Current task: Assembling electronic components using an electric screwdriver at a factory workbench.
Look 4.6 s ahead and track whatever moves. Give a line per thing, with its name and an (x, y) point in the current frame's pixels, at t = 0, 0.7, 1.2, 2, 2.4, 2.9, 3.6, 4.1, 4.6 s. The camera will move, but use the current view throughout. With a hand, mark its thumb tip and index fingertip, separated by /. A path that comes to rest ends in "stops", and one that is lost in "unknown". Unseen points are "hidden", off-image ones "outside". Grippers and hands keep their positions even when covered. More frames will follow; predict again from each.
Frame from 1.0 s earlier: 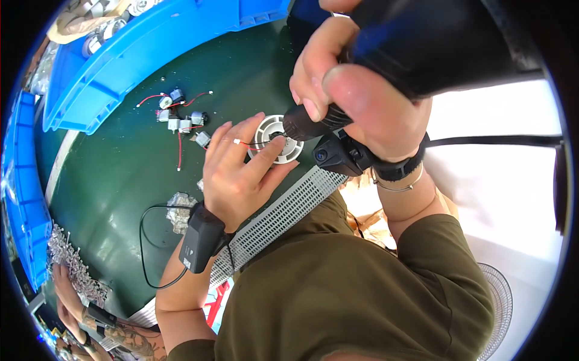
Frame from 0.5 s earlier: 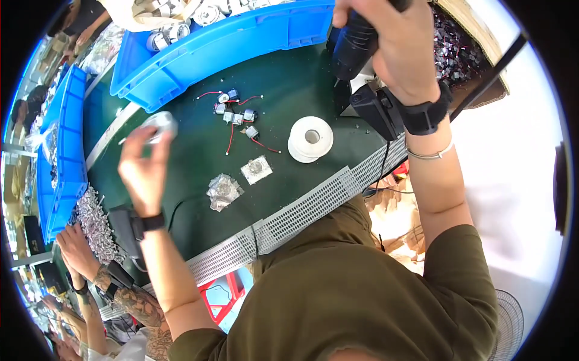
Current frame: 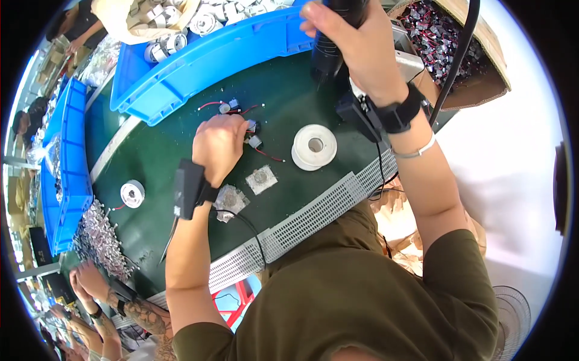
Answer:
black electric screwdriver: (333, 36) (262, 4) (262, 4) (262, 4) (262, 4) (294, 4) (424, 80) (426, 86) (434, 88)
round white plastic housing: hidden hidden (167, 12) (315, 149) (314, 144) (320, 145) (310, 147) stops
small motor with red wire: hidden hidden (331, 128) (325, 137) (315, 145) (311, 147) (306, 148) (307, 146) (309, 144)
left hand: (247, 122)/(239, 119) (183, 16)/(180, 20) (162, 18)/(161, 9) (325, 161)/(312, 120) (316, 167)/(297, 122) (315, 165)/(318, 143) (301, 164)/(308, 142) (308, 165)/(311, 142) (311, 162)/(312, 141)
right hand: outside (275, 97)/(283, 108) (326, 142)/(319, 128) (328, 146)/(326, 129) (324, 148)/(314, 136) outside (424, 50)/(431, 26) (420, 58)/(429, 33) (425, 68)/(432, 39)

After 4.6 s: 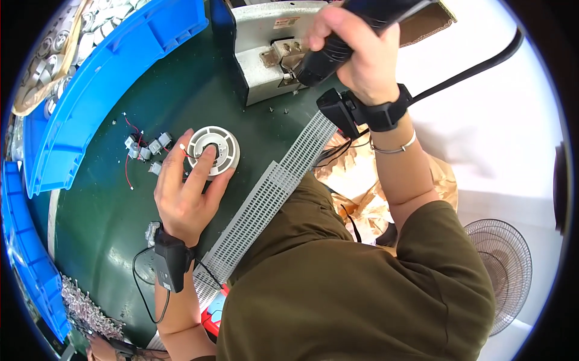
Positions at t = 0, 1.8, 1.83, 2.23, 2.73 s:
black electric screwdriver: (351, 32) (274, 21) (272, 14) (212, 17) (146, 0)
round white plastic housing: (214, 152) (221, 147) (221, 147) (78, 211) (74, 240)
small motor with red wire: (212, 150) (222, 144) (222, 144) hidden hidden
left hand: (223, 167)/(212, 147) (236, 166)/(221, 147) (236, 164)/(221, 147) (83, 206)/(73, 204) (122, 150)/(127, 150)
right hand: (328, 9)/outside (176, 103)/(170, 107) (173, 103)/(177, 114) unknown

